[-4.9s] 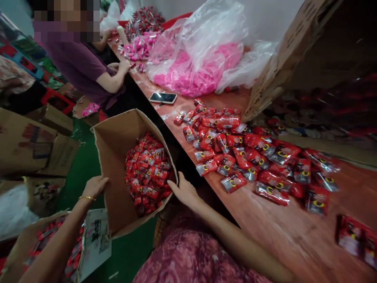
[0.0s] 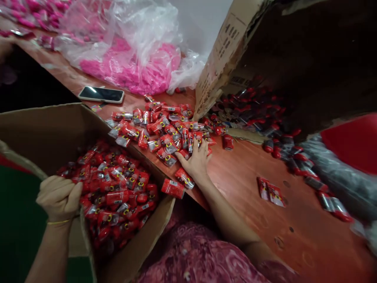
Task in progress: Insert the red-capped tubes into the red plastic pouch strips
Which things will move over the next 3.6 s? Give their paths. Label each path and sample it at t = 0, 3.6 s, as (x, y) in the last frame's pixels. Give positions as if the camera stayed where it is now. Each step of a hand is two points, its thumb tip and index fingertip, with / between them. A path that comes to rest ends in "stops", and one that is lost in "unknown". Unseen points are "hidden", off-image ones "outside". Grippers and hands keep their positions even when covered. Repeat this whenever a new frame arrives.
open cardboard box of packaged tubes: (100, 193) (101, 180)
pile of tubes in red pouches: (162, 134) (118, 185)
right hand: (176, 153)/(194, 139) (213, 125)/(219, 117)

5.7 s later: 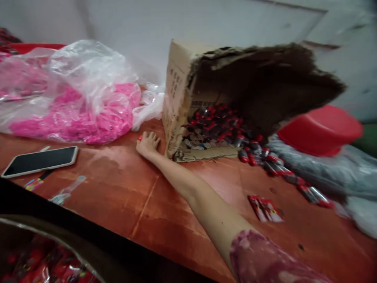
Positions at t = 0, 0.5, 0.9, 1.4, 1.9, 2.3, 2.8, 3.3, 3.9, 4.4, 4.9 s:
stack of flat red pouches: (265, 209) (265, 209) (265, 209) (271, 206) (244, 204) (243, 207) (241, 213) stops
red-capped tube: (141, 139) (202, 180) (227, 177) (248, 176) (248, 176) (248, 176) (248, 176) (248, 176) (248, 177) (266, 198) (276, 219)
red printed plastic pouch: hidden hidden hidden hidden hidden hidden (259, 204) (260, 198) (244, 199) (247, 195) (260, 204)
right hand: (137, 140)/(144, 134) (203, 185)/(205, 173) (229, 182)/(232, 174) (287, 209)/(278, 200) (265, 216)/(256, 204) (266, 214)/(256, 204) (276, 204)/(274, 210) (283, 207)/(269, 208) (261, 184)/(250, 183) (289, 204)/(282, 205) (302, 224)/(295, 224)

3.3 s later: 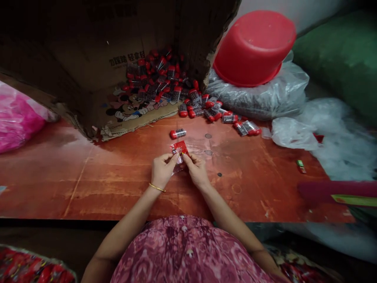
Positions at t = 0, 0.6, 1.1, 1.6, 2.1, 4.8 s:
red-capped tube: (178, 134) (178, 134) (189, 149) (190, 164) (181, 160) (96, 173)
red printed plastic pouch: (180, 151) (164, 157) (167, 153) (172, 157) (172, 154) (96, 173)
bunch of red-capped tubes: hidden hidden hidden hidden (165, 91) (191, 115)
left hand: (179, 155)/(179, 160) (168, 148)/(165, 156) (167, 148)/(165, 155) (173, 153)/(173, 157) (179, 155)/(177, 155) unknown
right hand: (183, 155)/(181, 158) (177, 139)/(175, 140) (195, 150)/(194, 151) (194, 164)/(194, 165) (190, 163)/(189, 162) (178, 114)/(173, 110)

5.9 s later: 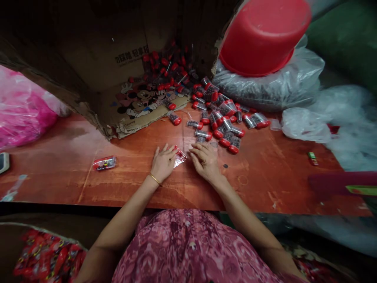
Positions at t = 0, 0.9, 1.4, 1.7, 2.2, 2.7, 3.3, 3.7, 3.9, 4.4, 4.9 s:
red-capped tube: hidden (199, 144) (198, 146) (199, 149) (198, 165) (188, 163) (176, 160) (174, 156) (166, 154) (97, 150) (97, 150)
red printed plastic pouch: hidden (173, 151) (173, 153) (171, 154) (173, 152) (172, 153) (165, 154) (170, 153) (165, 153) (97, 150) (97, 150)
red-capped tube: (203, 135) (203, 135) (203, 135) (203, 135) (203, 135) (203, 135) (203, 135) (203, 135) (203, 135) (196, 138) (198, 142)
left hand: (175, 156)/(179, 151) (179, 154)/(178, 159) (173, 150)/(172, 154) (170, 149)/(171, 152) (172, 149)/(173, 154) (176, 152)/(177, 154) (178, 152)/(177, 152) (176, 153)/(181, 157) (169, 152)/(171, 154) (151, 151)/(157, 151) (177, 152)/(179, 150)
right hand: (192, 154)/(188, 153) (179, 154)/(179, 161) (192, 149)/(185, 145) (198, 149)/(195, 144) (197, 167)/(196, 164) (187, 165)/(187, 163) (176, 163)/(176, 164) (174, 163)/(178, 162) (165, 162)/(175, 164) (199, 139)/(197, 132) (194, 150)/(192, 146)

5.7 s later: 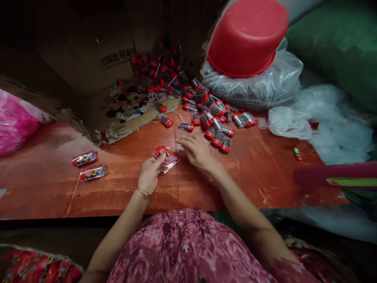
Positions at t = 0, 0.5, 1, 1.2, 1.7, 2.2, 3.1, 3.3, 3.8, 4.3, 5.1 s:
red-capped tube: (186, 151) (185, 154) (189, 164) (185, 168) (183, 169) (179, 162) (169, 157) (170, 158) (173, 155) (165, 158) (100, 157)
red printed plastic pouch: (164, 156) (166, 155) (166, 154) (167, 155) (167, 156) (167, 155) (162, 151) (162, 151) (169, 150) (163, 158) (100, 157)
left hand: (170, 153)/(168, 157) (169, 152)/(169, 157) (167, 153)/(169, 157) (169, 154)/(170, 158) (170, 153)/(170, 160) (176, 159)/(174, 156) (175, 157)/(178, 156) (172, 154)/(175, 155) (173, 156)/(178, 163) (175, 158)/(177, 157) (173, 160)/(172, 154)
right hand: (181, 146)/(174, 145) (194, 159)/(189, 145) (197, 166)/(195, 164) (193, 170)/(191, 169) (192, 172)/(190, 170) (187, 168)/(185, 166) (174, 167)/(175, 166) (175, 168)/(175, 166) (178, 163)/(178, 163) (168, 167)/(178, 169) (191, 147)/(204, 138)

